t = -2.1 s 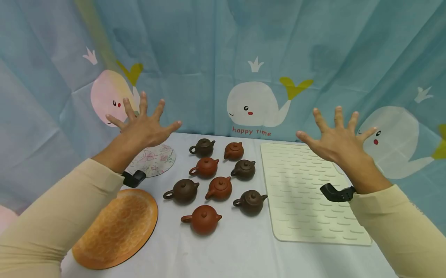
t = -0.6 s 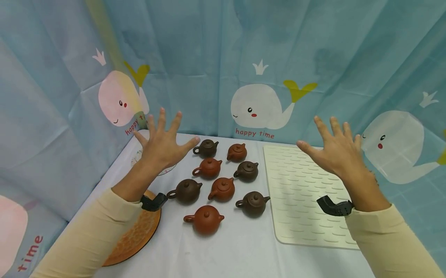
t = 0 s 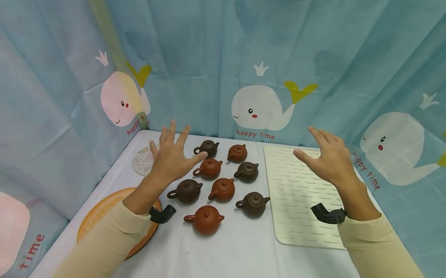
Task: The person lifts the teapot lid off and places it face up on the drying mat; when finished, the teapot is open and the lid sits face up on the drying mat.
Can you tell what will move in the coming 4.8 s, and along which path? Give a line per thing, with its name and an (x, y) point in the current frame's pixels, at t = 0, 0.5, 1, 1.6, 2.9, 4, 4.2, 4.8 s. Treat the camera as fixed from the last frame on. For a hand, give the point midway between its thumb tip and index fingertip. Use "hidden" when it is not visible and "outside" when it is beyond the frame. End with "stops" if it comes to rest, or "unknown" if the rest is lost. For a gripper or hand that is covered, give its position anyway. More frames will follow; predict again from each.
left hand: (191, 139) (197, 150) (208, 161) (218, 172) (238, 193) (238, 204) stops
right hand: (301, 139) (294, 150) (288, 159) (278, 170) (258, 191) (252, 200) (252, 200) (255, 197)

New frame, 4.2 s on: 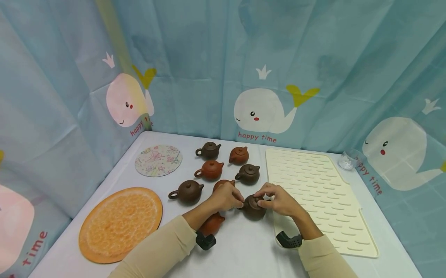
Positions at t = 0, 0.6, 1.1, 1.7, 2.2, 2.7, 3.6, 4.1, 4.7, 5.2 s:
dark brown teapot lid: (255, 202) (257, 199) (260, 192) (270, 186) (279, 186) (295, 187) (338, 202) (357, 215) (356, 228) (355, 229)
right hand: (252, 202) (256, 198) (262, 195) (271, 182) (280, 186) (294, 189) (337, 204) (354, 216) (354, 228) (355, 229)

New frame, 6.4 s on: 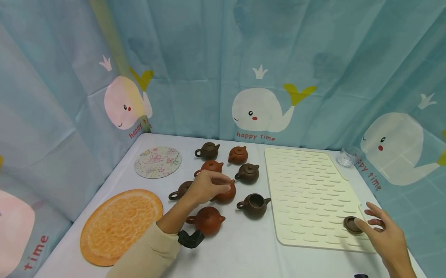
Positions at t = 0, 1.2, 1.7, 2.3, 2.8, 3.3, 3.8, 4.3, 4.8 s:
larger red clay teapot lid: (208, 215) (208, 215) (208, 215) (208, 215) (208, 215) (207, 214) (206, 211) (224, 197) (247, 192)
left hand: (225, 185) (190, 206) (189, 214) (189, 219) stops
right hand: (359, 211) (303, 193) (265, 192) (221, 202) (205, 213) (200, 218) (204, 211) (225, 202) (247, 187)

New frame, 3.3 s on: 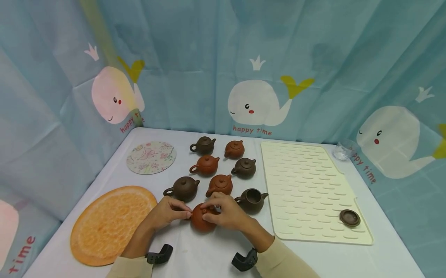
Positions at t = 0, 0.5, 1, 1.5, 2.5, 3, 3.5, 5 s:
larger red clay teapot lid: (203, 212) (203, 209) (221, 194) (244, 188) (300, 192) (315, 200) (319, 210) (312, 216)
right hand: (196, 215) (201, 208) (222, 199) (246, 183) (299, 194) (314, 202) (317, 210) (311, 217)

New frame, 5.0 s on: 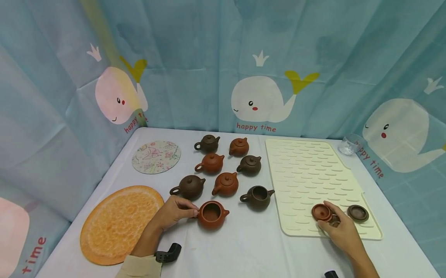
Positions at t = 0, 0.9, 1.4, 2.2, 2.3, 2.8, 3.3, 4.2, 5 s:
left hand: (193, 214) (190, 207) (200, 188) (208, 187) (208, 187) (210, 189) stops
right hand: (319, 213) (331, 203) (327, 186) (281, 164) (273, 163) (242, 164) (226, 174) (220, 180) (226, 173)

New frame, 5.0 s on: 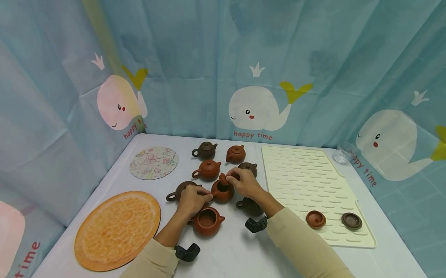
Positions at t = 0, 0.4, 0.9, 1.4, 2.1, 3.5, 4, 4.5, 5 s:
smaller red clay teapot lid: (224, 180) (224, 178) (225, 178) (229, 173) (237, 172) (274, 176) (292, 178) (310, 181) (327, 186)
right hand: (222, 179) (223, 179) (225, 180) (225, 171) (231, 172) (270, 177) (288, 178) (306, 181) (323, 186)

